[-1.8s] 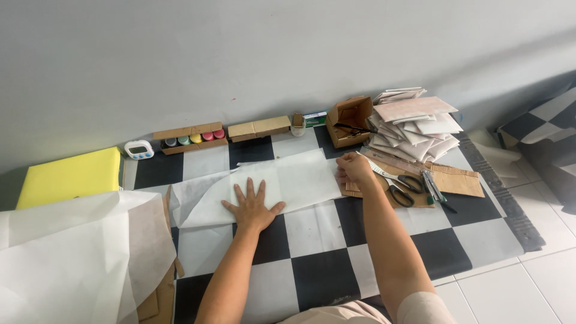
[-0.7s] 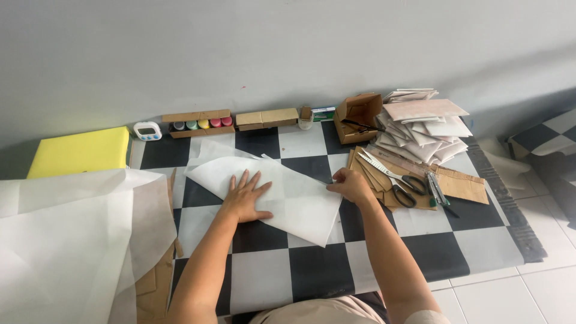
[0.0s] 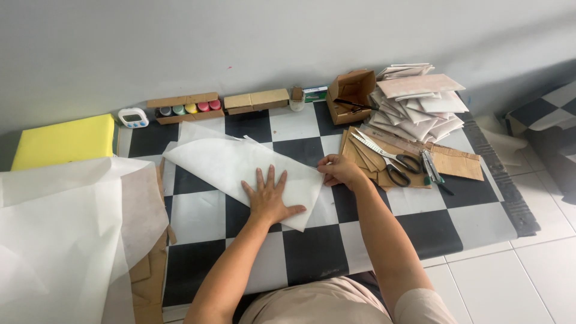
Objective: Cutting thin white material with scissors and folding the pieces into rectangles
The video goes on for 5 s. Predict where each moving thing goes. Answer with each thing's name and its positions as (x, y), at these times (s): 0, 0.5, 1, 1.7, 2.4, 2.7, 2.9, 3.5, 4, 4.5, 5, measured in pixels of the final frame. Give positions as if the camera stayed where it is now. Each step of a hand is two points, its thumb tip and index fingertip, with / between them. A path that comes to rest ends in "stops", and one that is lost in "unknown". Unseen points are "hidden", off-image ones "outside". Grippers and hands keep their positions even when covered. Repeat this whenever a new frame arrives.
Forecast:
thin white sheet: (250, 174) (254, 175) (250, 174) (254, 173) (254, 161) (245, 142) (261, 140) (260, 165) (269, 167) (256, 130) (257, 164)
left hand: (307, 208)/(284, 173) (270, 179)/(247, 161) (220, 160)/(185, 148) (277, 183)/(257, 159) (260, 167)/(247, 159) (246, 126)/(235, 121) (266, 146)/(261, 130) (274, 145)/(277, 132) (264, 155)/(273, 143) (240, 146)/(239, 159) (272, 165)/(266, 158)
right hand: (317, 169)/(319, 167) (317, 178)/(319, 168) (314, 176)/(317, 168) (318, 176)/(315, 169) (323, 147)/(321, 144) (311, 159)/(310, 159) (327, 157)/(325, 155) (329, 160)/(326, 158) (333, 158)/(329, 158) (330, 171)/(326, 173) (323, 195)/(325, 198)

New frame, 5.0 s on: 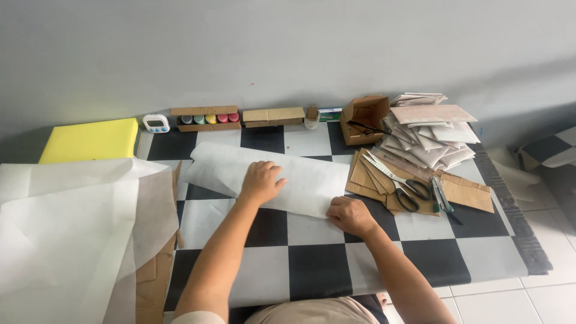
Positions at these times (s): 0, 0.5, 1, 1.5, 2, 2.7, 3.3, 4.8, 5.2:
thin white sheet: (270, 178) (267, 186) (265, 188) (268, 188) (263, 188) (259, 181) (261, 178) (240, 187) (239, 187)
large black-handled scissors: (398, 181) (398, 181) (398, 181) (398, 181) (398, 181) (398, 181) (394, 176) (357, 181) (343, 178)
left hand: (285, 180)/(280, 173) (307, 189)/(295, 168) (304, 187)/(289, 165) (250, 169)/(232, 156) (288, 186)/(277, 164) (291, 190)/(281, 166) (307, 186)/(286, 163) (298, 196)/(275, 175) (303, 199)/(291, 175)
right hand: (332, 214)/(333, 218) (322, 202)/(328, 199) (297, 175)/(310, 160) (298, 176)/(313, 160) (295, 175)/(309, 158) (359, 173)/(363, 163) (400, 193)/(401, 178) (369, 204)/(371, 179) (351, 201)/(353, 178)

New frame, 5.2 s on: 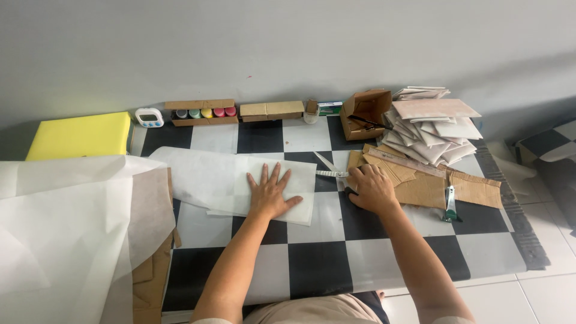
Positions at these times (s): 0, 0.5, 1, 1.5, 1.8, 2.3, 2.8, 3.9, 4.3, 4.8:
large black-handled scissors: (342, 175) (326, 160) (319, 155) (317, 150) (317, 154) (306, 156) (309, 158) (265, 149) (257, 150) (252, 152)
left hand: (302, 197)/(290, 172) (298, 186)/(282, 164) (301, 184)/(291, 165) (299, 186)/(291, 166) (298, 186)/(291, 166) (300, 188)/(290, 163) (284, 182)/(263, 166) (283, 187)/(266, 160) (284, 187)/(265, 160) (251, 175)/(240, 163)
right hand: (350, 198)/(352, 174) (336, 180)/(335, 156) (335, 173)/(331, 151) (334, 166)/(328, 148) (339, 164)/(329, 152) (322, 169)/(315, 153) (323, 166)/(315, 155) (298, 152)/(284, 145) (289, 153)/(278, 148) (280, 153)/(270, 151)

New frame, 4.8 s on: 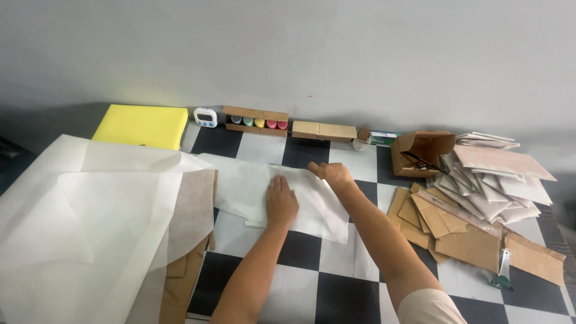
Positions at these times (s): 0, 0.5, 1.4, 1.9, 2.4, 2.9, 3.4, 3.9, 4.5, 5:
thin white sheet: (272, 196) (296, 204) (302, 203) (300, 204) (298, 205) (293, 204) (291, 200) (301, 202) (291, 199) (324, 219)
large black-handled scissors: (301, 171) (326, 178) (312, 174) (299, 169) (288, 166) (273, 158) (267, 147) (337, 169) (373, 189) (373, 189)
left hand: (293, 192)/(284, 178) (308, 198)/(295, 177) (302, 195)/(279, 170) (303, 194)/(270, 168) (294, 191)/(268, 166) (294, 193)/(269, 166) (295, 192)/(270, 167) (292, 188)/(278, 171) (315, 202)/(308, 199) (286, 177)/(287, 165)
right hand: (326, 176)/(316, 171) (353, 190)/(342, 183) (336, 182)/(332, 181) (319, 174)/(316, 175) (303, 174)/(300, 166) (290, 170)/(286, 157) (282, 160)/(279, 147) (354, 183)/(349, 169) (351, 214)/(359, 205) (337, 237)/(339, 213)

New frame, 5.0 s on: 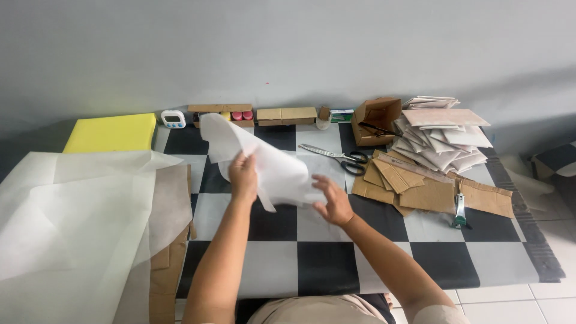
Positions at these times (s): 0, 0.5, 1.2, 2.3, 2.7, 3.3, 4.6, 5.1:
thin white sheet: (297, 191) (287, 177) (287, 212) (291, 220) (284, 215) (278, 173) (266, 172) (265, 170)
thin white cut piece: (252, 160) (144, 161) (182, 197) stops
left hand: (256, 157)/(256, 147) (158, 144)/(144, 166) (257, 165)/(255, 177) (258, 182)/(263, 177) (264, 172)/(252, 158) (286, 177)/(281, 164) (281, 185)/(277, 174) (282, 183)/(275, 173)
right hand: (311, 205)/(311, 184) (303, 209)/(313, 199) (312, 186)/(313, 179) (312, 177)/(311, 173) (314, 179)/(302, 182) (320, 171)/(325, 164) (347, 169)/(343, 163) (347, 171)/(346, 160)

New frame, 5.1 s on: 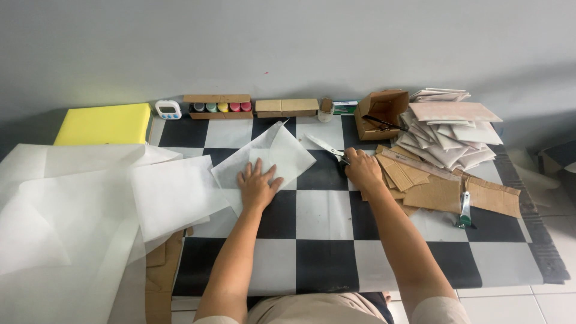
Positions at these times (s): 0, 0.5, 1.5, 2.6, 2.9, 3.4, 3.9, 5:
large black-handled scissors: (337, 153) (350, 172) (321, 168) (307, 162) (308, 158) (305, 149) (307, 144) (335, 179)
left hand: (281, 179)/(274, 168) (281, 179)/(274, 167) (282, 178)/(274, 166) (280, 179)/(274, 167) (280, 180)/(274, 167) (280, 180)/(274, 166) (279, 178)/(275, 168) (266, 151)/(253, 137)
right hand: (349, 166)/(349, 155) (357, 197)/(363, 170) (324, 189)/(335, 176) (308, 174)/(316, 158) (309, 171)/(315, 157) (312, 164)/(313, 151) (315, 161)/(317, 150) (334, 188)/(339, 187)

